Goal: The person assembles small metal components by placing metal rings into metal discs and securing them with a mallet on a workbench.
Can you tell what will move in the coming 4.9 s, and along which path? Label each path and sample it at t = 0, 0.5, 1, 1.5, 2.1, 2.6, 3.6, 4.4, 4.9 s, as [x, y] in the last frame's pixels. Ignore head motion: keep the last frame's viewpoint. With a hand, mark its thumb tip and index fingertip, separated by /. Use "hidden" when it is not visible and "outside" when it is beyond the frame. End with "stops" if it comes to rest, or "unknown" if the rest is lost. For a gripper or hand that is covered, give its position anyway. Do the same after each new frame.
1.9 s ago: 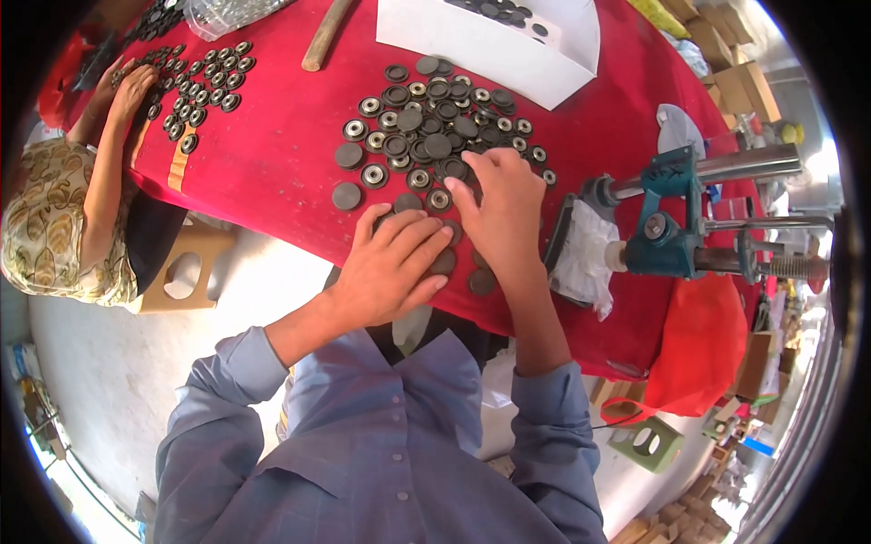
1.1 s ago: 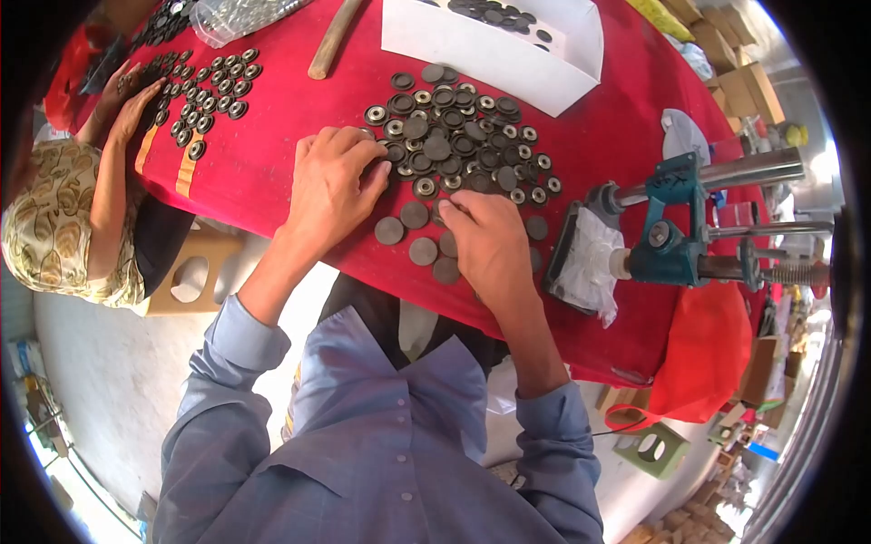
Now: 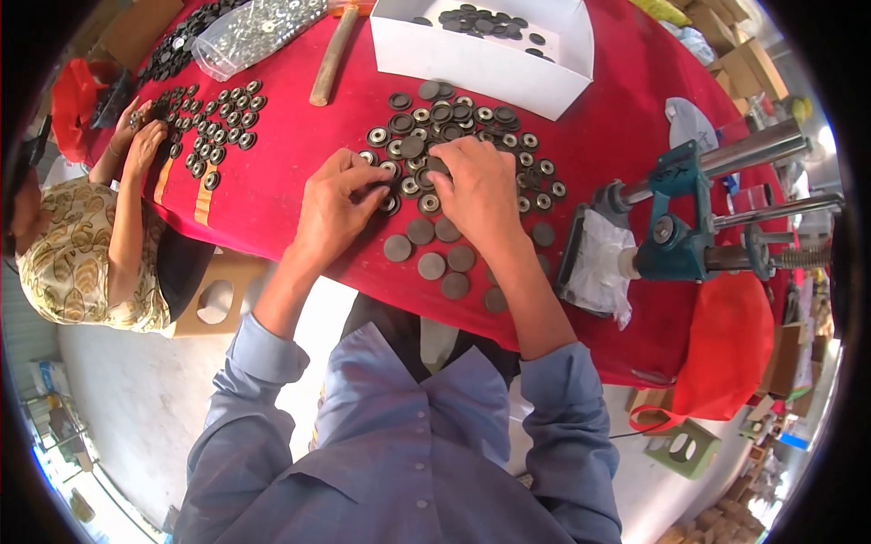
dark round metal cap: [437, 167] [446, 203] [435, 208] [427, 203] [443, 219] [457, 234] stops
dark round metal cap: hidden hidden hidden hidden hidden hidden [413, 177] [410, 196] [412, 196]
dark round metal cap: hidden [396, 197] [398, 206] [391, 209] [388, 208] [403, 208] [433, 207] stops
dark round metal cap: hidden hidden hidden hidden hidden [450, 171] [512, 203] [474, 213] [475, 214]
left hand: [380, 194]/[385, 175] [384, 219]/[386, 205] [388, 234]/[393, 215] [384, 232]/[394, 218] [386, 230]/[396, 217] [402, 190]/[403, 168] [404, 189]/[409, 179] [405, 222]/[410, 202] [403, 224]/[411, 204]
right hand: [433, 177]/[433, 153] [437, 210]/[442, 189] [434, 224]/[436, 203] [430, 215]/[430, 197] [433, 225]/[428, 205] [444, 173]/[446, 154] [508, 210]/[517, 199] [483, 228]/[481, 217] [485, 231]/[482, 211]

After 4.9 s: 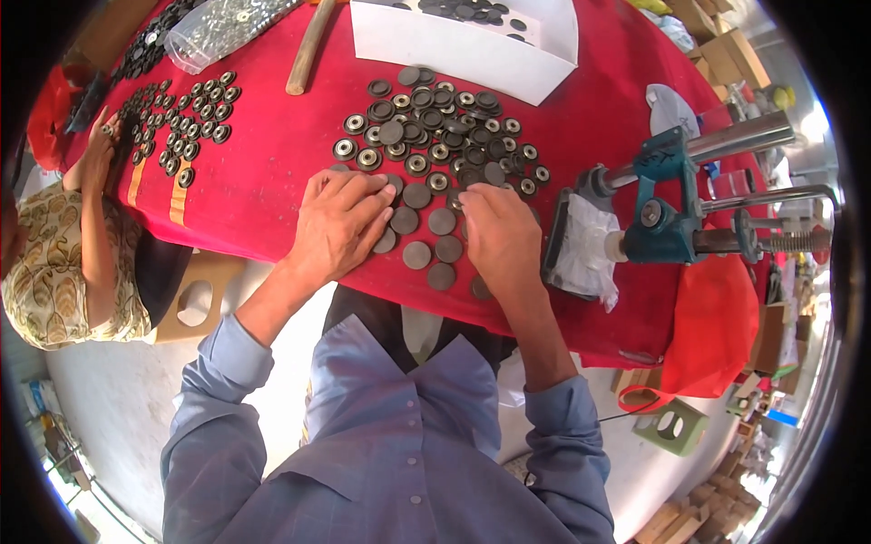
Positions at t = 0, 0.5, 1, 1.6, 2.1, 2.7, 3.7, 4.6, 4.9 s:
dark round metal cap: hidden hidden [475, 174] [486, 195] [482, 198] [485, 205] [485, 205] [485, 205] hidden
dark round metal cap: hidden hidden [394, 134] [375, 128] [347, 148] hidden hidden [367, 159] [367, 159]
dark round metal cap: hidden hidden hidden hidden hidden [507, 165] [510, 187] [502, 195] hidden
left hand: [384, 212]/[391, 191] [382, 210]/[391, 189] [383, 148]/[393, 113] [371, 137]/[375, 117] [335, 160]/[340, 139] [361, 179]/[367, 153] [368, 199]/[372, 155] [352, 129]/[346, 103] [384, 131]/[380, 103]
right hand: [467, 216]/[464, 196] [466, 226]/[459, 207] [469, 184]/[471, 162] [491, 202]/[492, 192] [486, 231]/[480, 209] [509, 178]/[511, 158] [515, 195]/[517, 183] [509, 208]/[508, 185] [478, 178]/[487, 158]

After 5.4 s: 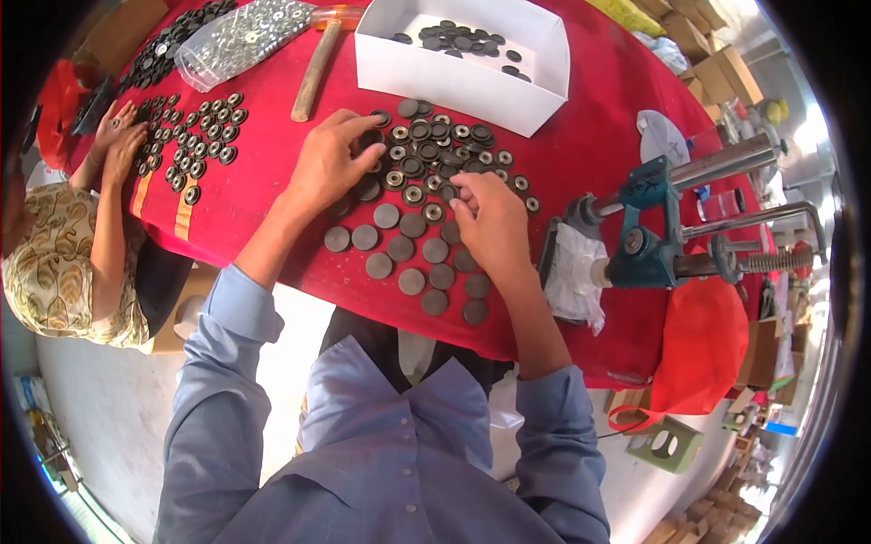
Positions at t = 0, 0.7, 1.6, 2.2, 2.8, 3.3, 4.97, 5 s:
dark round metal cap: [370, 139] [325, 163] [352, 173] hidden hidden hidden hidden hidden
dark round metal cap: [452, 192] [432, 210] stops
left hand: [375, 150]/[377, 125] [325, 171]/[308, 167] [346, 192]/[348, 173] [339, 205]/[349, 179] unknown
right hand: [452, 204]/[456, 184] [449, 223]/[440, 211] [449, 244]/[435, 215] [455, 187]/[452, 156] [456, 183]/[438, 158] [454, 188]/[445, 168] [456, 182]/[451, 162] [455, 179]/[453, 159]

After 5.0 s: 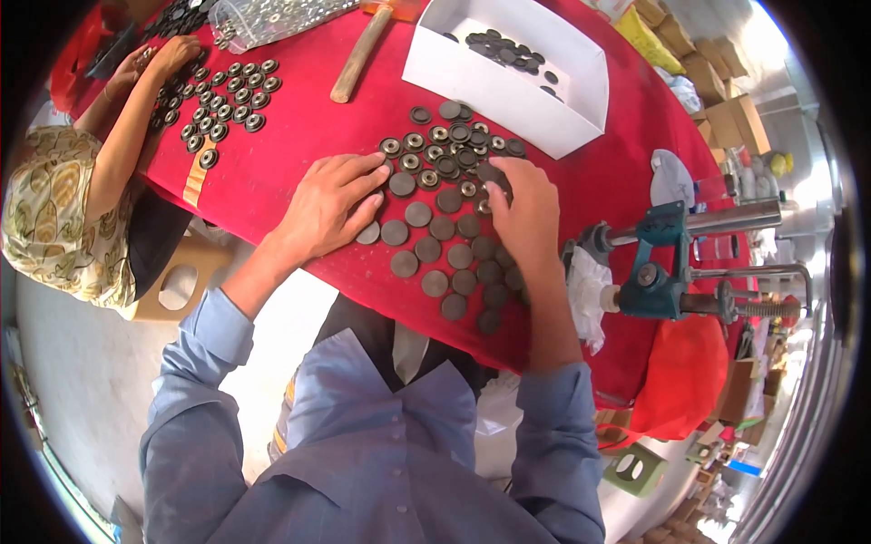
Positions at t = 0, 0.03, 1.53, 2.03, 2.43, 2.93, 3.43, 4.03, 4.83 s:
dark round metal cap: [490, 173] [489, 175] [477, 206] [461, 200] [448, 195] [451, 198] hidden hidden hidden
dark round metal cap: hidden hidden hidden hidden hidden hidden hidden [532, 221] [503, 223]
left hand: [370, 202]/[381, 173] [371, 202]/[382, 173] [374, 198]/[383, 171] [377, 195]/[386, 168] [379, 197]/[385, 170] [381, 198]/[387, 167] [343, 157]/[347, 140] [337, 179]/[344, 166] [343, 185]/[348, 177]
right hand: [483, 193]/[482, 173] [482, 190]/[484, 170] [490, 234]/[473, 206] [483, 230]/[470, 205] [474, 210]/[455, 190] [471, 214]/[455, 194] [571, 229]/[574, 208] [524, 226]/[533, 207] [505, 239]/[505, 223]

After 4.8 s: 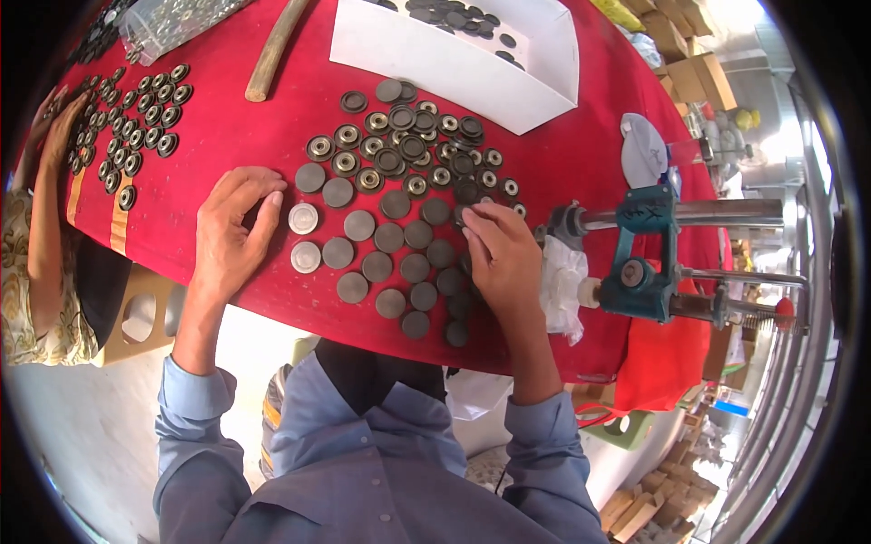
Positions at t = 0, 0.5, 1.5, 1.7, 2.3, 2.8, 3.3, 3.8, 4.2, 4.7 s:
dark round metal cap: hidden hidden hidden hidden hidden hidden [488, 180] [489, 201] stops
right hand: [468, 232]/[467, 213] [477, 226]/[479, 198] [514, 233]/[517, 221] [513, 235]/[515, 223] [510, 253]/[506, 229] [484, 187]/[492, 164] [482, 189]/[487, 167] [496, 214]/[496, 199] [493, 217]/[491, 201] [487, 234]/[485, 205]

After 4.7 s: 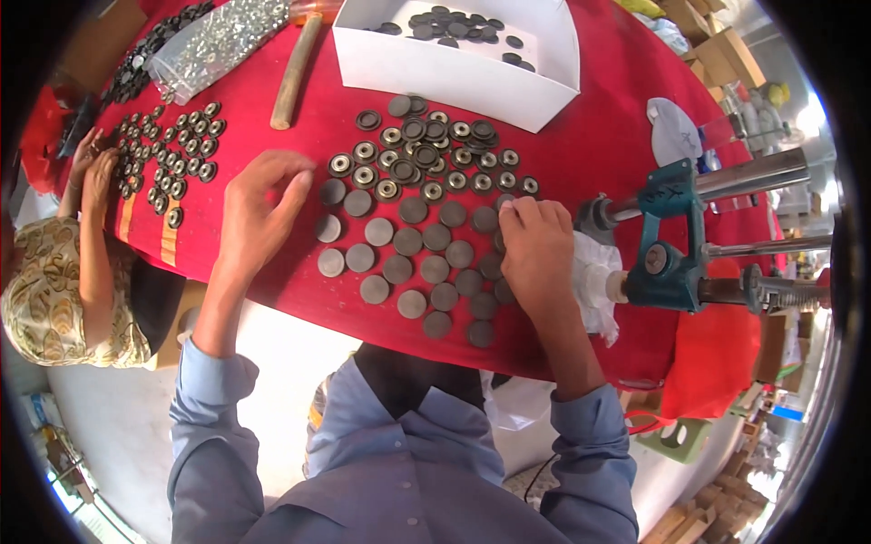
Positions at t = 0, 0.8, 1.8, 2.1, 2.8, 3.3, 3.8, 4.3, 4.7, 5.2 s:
dark round metal cap: hidden [330, 151] [341, 166] [343, 166] hidden hidden hidden hidden hidden hidden
dark round metal cap: [404, 171] [404, 171] [403, 169] [402, 169] [389, 198] stops
dark round metal cap: hidden hidden hidden hidden hidden [415, 150] [420, 150] [412, 169] stops
left hand: [302, 175]/[306, 165] [319, 154]/[329, 137] [316, 191]/[335, 164] [320, 194]/[343, 166] [329, 191]/[349, 169] stops
right hand: [510, 234]/[505, 204] [502, 233]/[501, 204] [411, 177]/[403, 148] [406, 180]/[400, 154] [414, 214]/[393, 189] [434, 166]/[428, 148] [421, 162]/[421, 142] [424, 187]/[413, 174] [440, 201]/[411, 180] [430, 211]/[400, 193]

